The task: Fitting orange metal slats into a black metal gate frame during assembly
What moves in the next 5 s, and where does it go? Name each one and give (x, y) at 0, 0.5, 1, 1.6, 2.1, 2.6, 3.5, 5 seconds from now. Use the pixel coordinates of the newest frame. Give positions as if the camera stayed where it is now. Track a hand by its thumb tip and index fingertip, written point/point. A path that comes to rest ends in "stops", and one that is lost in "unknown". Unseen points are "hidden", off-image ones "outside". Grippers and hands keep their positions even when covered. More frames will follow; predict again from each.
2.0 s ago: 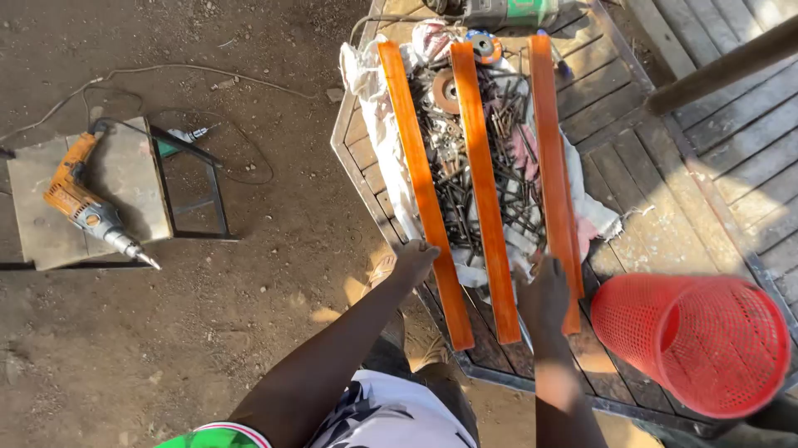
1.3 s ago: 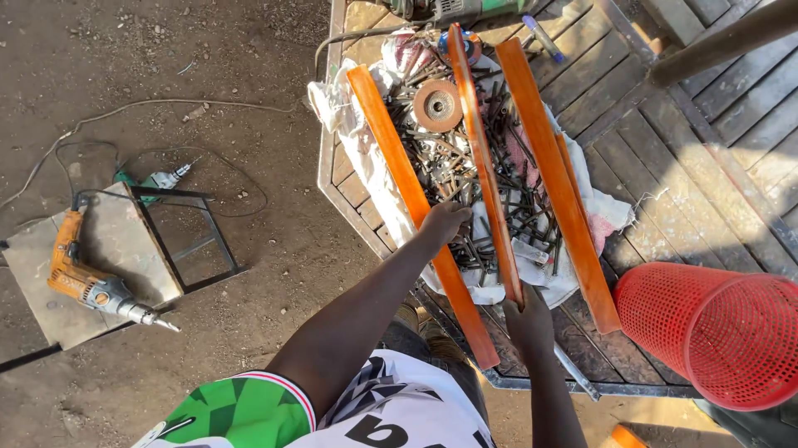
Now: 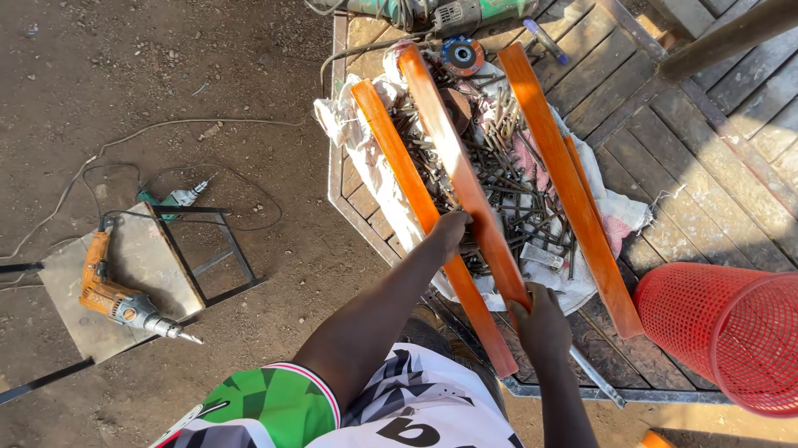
long glossy orange slat: (464, 180) (485, 198) stops
long glossy orange slat: (430, 224) (429, 213) (437, 202) (455, 234) (448, 229) (443, 230) (436, 218) (497, 269)
left hand: (468, 222)/(474, 221) (424, 225)/(417, 216) (444, 213)/(444, 215) (428, 207)/(439, 213) (440, 203)/(438, 212) (440, 211)/(441, 218) (440, 213)/(440, 214) (428, 207)/(427, 217)
right hand: (511, 300)/(525, 286) (478, 331)/(492, 302) (493, 325)/(500, 300) (503, 321)/(522, 307) (503, 323)/(514, 313) (501, 330)/(512, 321) (498, 335)/(508, 322) (554, 308)/(529, 295)

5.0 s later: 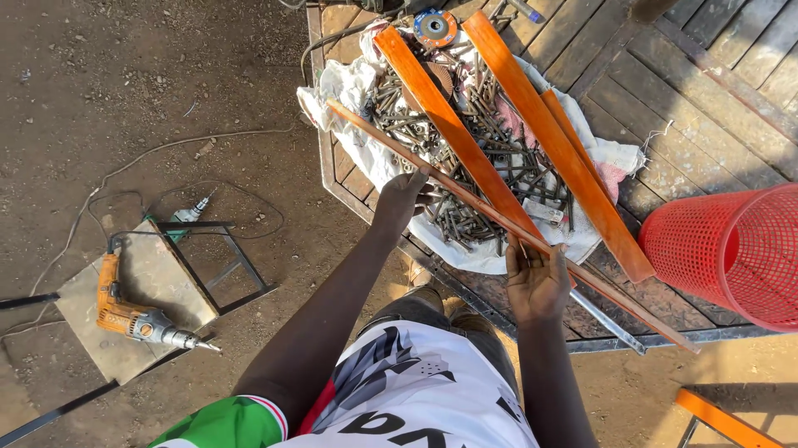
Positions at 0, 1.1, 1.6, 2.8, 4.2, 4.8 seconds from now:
long glossy orange slat: (466, 152) (476, 161) (476, 148) (451, 168) (666, 321) outside
long glossy orange slat: (501, 220) (462, 223) (455, 222) (469, 218) stops
left hand: (425, 167)/(426, 181) (426, 185)/(422, 190) (429, 184)/(415, 193) (450, 163)/(456, 164) (689, 401)/(674, 375) outside
right hand: (562, 248)/(536, 242) (528, 242)/(548, 236) (544, 259)/(553, 239) (521, 287)/(549, 263) outside/(626, 436) outside

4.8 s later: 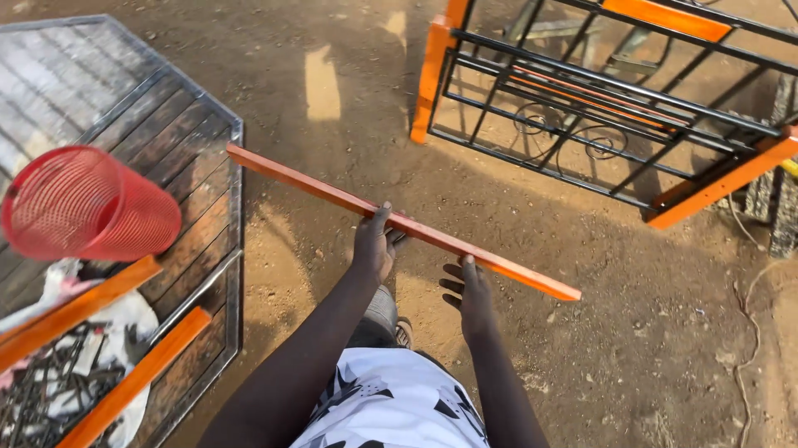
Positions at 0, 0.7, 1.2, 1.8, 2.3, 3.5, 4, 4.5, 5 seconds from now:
long glossy orange slat: (401, 224) (607, 157) (640, 124) (589, 102) (580, 96) (586, 98) stops
left hand: (389, 204)/(382, 211) (553, 108)/(554, 126) (576, 92)/(572, 104) (562, 84)/(556, 92) (555, 79)/(551, 91) (546, 79)/(542, 96) (548, 79)/(544, 96) (540, 83)/(542, 94) (537, 82)/(535, 87)
right hand: (468, 257)/(458, 260) (660, 178)/(638, 175) (681, 138)/(673, 139) (638, 110)/(624, 117) (633, 106)/(622, 114) (639, 104)/(618, 115) (638, 106)/(617, 119) (635, 110)/(621, 116) (630, 120)/(633, 121)

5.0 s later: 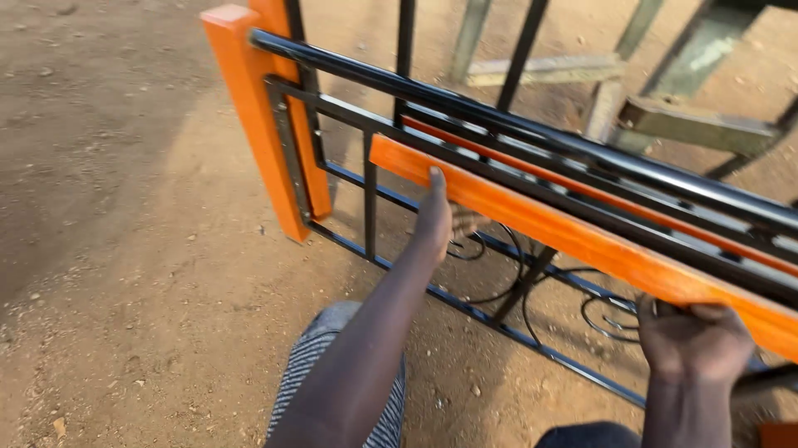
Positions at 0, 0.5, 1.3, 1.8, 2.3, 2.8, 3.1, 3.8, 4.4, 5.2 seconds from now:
long glossy orange slat: (567, 236) (558, 231) (567, 235) (552, 227) (548, 223) (577, 233) (572, 227) (560, 231) (601, 246) (634, 251)
left hand: (433, 172)/(453, 182) (468, 173)/(475, 194) (463, 170)/(469, 179) (466, 173)/(474, 212) (457, 169)/(463, 203) (455, 166)/(461, 202) (470, 160)/(459, 186) (455, 171)/(452, 180) (478, 168)/(435, 177) (463, 159)/(442, 187)
right hand: (701, 311)/(711, 316) (741, 289)/(722, 285) (730, 302)/(730, 304) (742, 297)/(718, 300) (729, 290)/(713, 291) (724, 284)/(677, 289) (736, 275)/(686, 296) outside outside outside

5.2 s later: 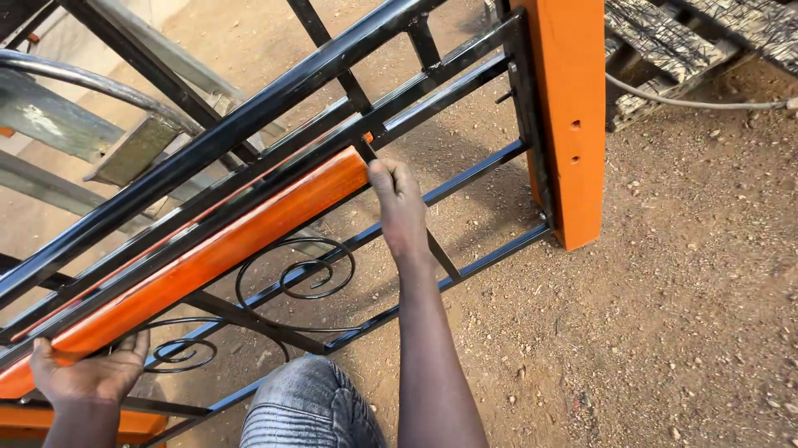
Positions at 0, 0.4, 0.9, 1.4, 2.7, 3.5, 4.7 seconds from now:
long glossy orange slat: (206, 261) (184, 282) (184, 301) (147, 341) (93, 334) (114, 328) (134, 318)
left hand: (36, 341)/(110, 347) (46, 349)/(99, 314) (24, 369)/(93, 359) (32, 392)/(79, 376) (7, 363)/(95, 324) outside/(48, 404) outside/(66, 380)
right hand: (377, 163)/(369, 169) (370, 181)/(373, 179) (354, 208)/(375, 178) (233, 301)/(235, 285) (93, 317)/(121, 304) (213, 246)/(248, 269) (232, 240)/(263, 240)

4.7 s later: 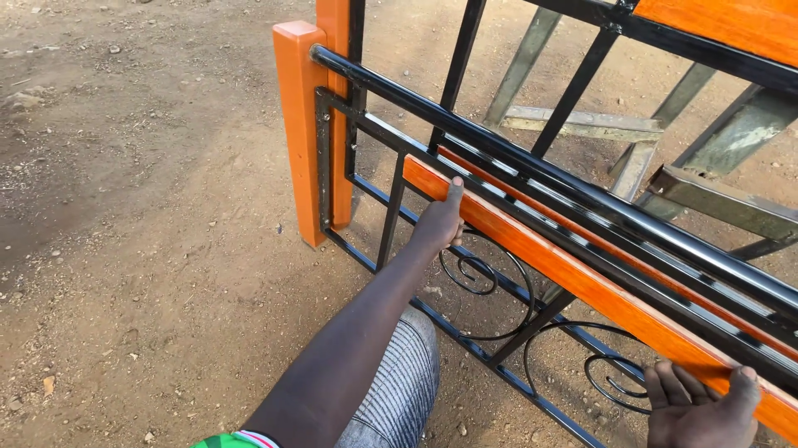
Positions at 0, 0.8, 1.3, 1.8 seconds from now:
long glossy orange slat: (580, 281) (603, 299) (659, 337) (720, 379)
left hand: (456, 179)/(466, 227) (501, 237)/(483, 256) outside outside
right hand: (754, 375)/(721, 369) (746, 376)/(686, 385) (713, 369)/(659, 363) (674, 351)/(639, 339)

